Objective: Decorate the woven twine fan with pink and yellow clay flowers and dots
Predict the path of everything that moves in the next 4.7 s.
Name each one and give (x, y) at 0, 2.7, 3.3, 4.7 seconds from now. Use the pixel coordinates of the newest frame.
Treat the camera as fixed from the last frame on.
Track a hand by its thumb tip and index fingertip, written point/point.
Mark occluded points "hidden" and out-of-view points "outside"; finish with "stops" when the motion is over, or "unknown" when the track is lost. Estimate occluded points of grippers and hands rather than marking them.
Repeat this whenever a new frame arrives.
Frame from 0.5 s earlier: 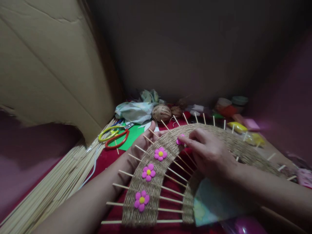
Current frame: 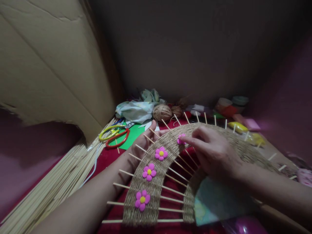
woven twine fan: (200, 165) (201, 167) (198, 165) (193, 163)
plastic bag of bright pink clay: (245, 225) (245, 225) (245, 225) (254, 176)
left hand: (157, 122)/(178, 130) (157, 122)/(178, 130) (155, 122)/(174, 131) (164, 125)/(162, 120)
right hand: (194, 141)/(181, 139) (198, 145)/(183, 142) (210, 150)/(191, 147) (252, 181)/(242, 171)

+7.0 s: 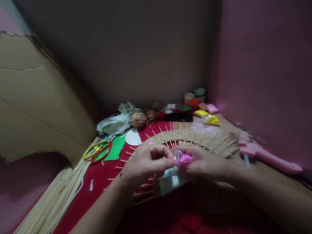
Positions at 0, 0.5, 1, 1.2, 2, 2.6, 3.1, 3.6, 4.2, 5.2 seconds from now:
plastic bag of bright pink clay: (183, 159) (187, 176) (187, 177) (187, 177) (193, 156) (192, 183) (187, 162) (186, 154) (190, 145) (186, 150)
left hand: (174, 162)/(170, 164) (161, 147)/(165, 143) (153, 143)/(154, 149) (148, 139)/(150, 147) (157, 148)/(159, 147) (150, 139)/(151, 141) (159, 144)/(160, 145) (161, 147)/(162, 152) (150, 143)/(151, 144) (160, 149)/(160, 155)
right hand: (179, 172)/(175, 163) (190, 203)/(173, 182) (189, 206)/(174, 187) (187, 204)/(174, 187) (186, 175)/(174, 161) (199, 222)/(182, 198) (185, 177)/(181, 170) (177, 167)/(173, 159) (178, 160)/(179, 150) (175, 159)/(175, 154)

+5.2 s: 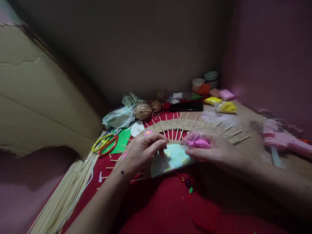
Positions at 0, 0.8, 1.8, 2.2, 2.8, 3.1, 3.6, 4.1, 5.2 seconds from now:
plastic bag of bright pink clay: (198, 142) (197, 143) (193, 157) (193, 159) (193, 161) (194, 161) (194, 155) (194, 199) (202, 193)
left hand: (166, 141)/(167, 147) (171, 157)/(172, 156) (177, 159)/(187, 154) (178, 160)/(181, 165) (182, 161)/(186, 161) (182, 164)/(186, 168) (169, 147)/(168, 151) (171, 149)/(169, 147) (180, 159)/(189, 155)
right hand: (184, 152)/(184, 147) (185, 153)/(184, 148) (186, 163)/(185, 161) (185, 166)/(183, 164) (183, 170)/(179, 162) (184, 170)/(175, 160) (183, 167)/(179, 155) (197, 211)/(205, 203) (180, 151)/(187, 160)

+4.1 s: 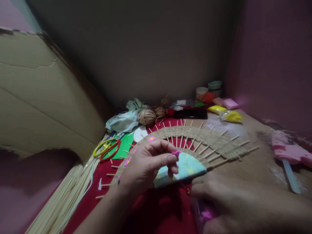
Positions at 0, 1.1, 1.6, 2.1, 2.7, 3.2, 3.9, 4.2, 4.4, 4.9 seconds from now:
plastic bag of bright pink clay: (205, 215) (213, 209) stops
small pink clay ball: (176, 154) hidden (180, 155) (172, 153) hidden hidden hidden hidden hidden (169, 167)
left hand: (179, 157)/(177, 155) (188, 168)/(197, 165) (181, 157)/(182, 156) (179, 159)/(169, 157) (170, 143)/(168, 150) (169, 146)/(166, 143) (172, 151)/(167, 153) (171, 156)/(174, 156) (172, 163)/(171, 162) (167, 169)/(169, 169)
right hand: (208, 230)/(217, 221) (189, 160)/(195, 170) (189, 153)/(199, 165) (188, 155)/(190, 164) (189, 150)/(191, 164) (190, 153)/(192, 162) stops

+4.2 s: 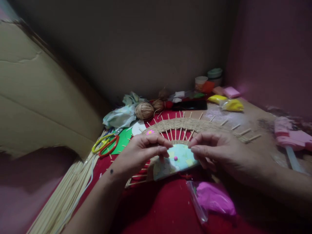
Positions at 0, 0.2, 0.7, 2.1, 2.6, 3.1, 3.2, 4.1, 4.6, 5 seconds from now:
plastic bag of bright pink clay: (213, 199) (213, 199) (213, 199) (213, 199) (213, 199) (213, 199) (213, 199) (199, 182) (200, 179) (202, 180)
left hand: (169, 149)/(172, 148) (170, 155)/(169, 154) (166, 161)/(168, 161) (165, 158)/(168, 159) (185, 158)/(188, 151) (183, 157)/(187, 158) (180, 156)/(182, 158) (184, 178)/(187, 183) (190, 181)/(192, 186) (186, 181)/(185, 188)
right hand: (189, 149)/(191, 152) (189, 147)/(193, 155) (188, 147)/(192, 154) (191, 153)/(189, 150) (189, 152)/(180, 137) (195, 163)/(181, 150) (202, 182)/(189, 171) (197, 181)/(203, 185) (195, 178)/(205, 187) (197, 175)/(204, 183)

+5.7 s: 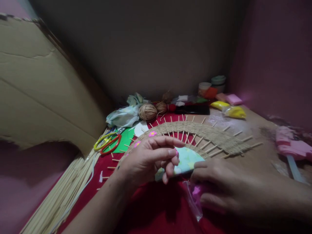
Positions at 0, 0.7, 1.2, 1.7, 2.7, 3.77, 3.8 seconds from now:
plastic bag of bright pink clay: (200, 198) (199, 198) (200, 190) (198, 184) (196, 171) stops
small pink clay ball: (176, 153) (171, 146) (166, 147) hidden hidden (171, 154) (171, 151)
left hand: (177, 154)/(182, 149) (172, 147)/(180, 145) (168, 145)/(171, 148) (168, 150)/(171, 148) (182, 173)/(185, 180) (172, 155)/(171, 158) (171, 153)/(171, 156)
right hand: (203, 195)/(198, 196) (203, 194)/(201, 198) (198, 186)/(193, 187) (195, 181)/(193, 184) (191, 165)/(192, 172) (191, 161)/(191, 170) (191, 162)/(191, 170)

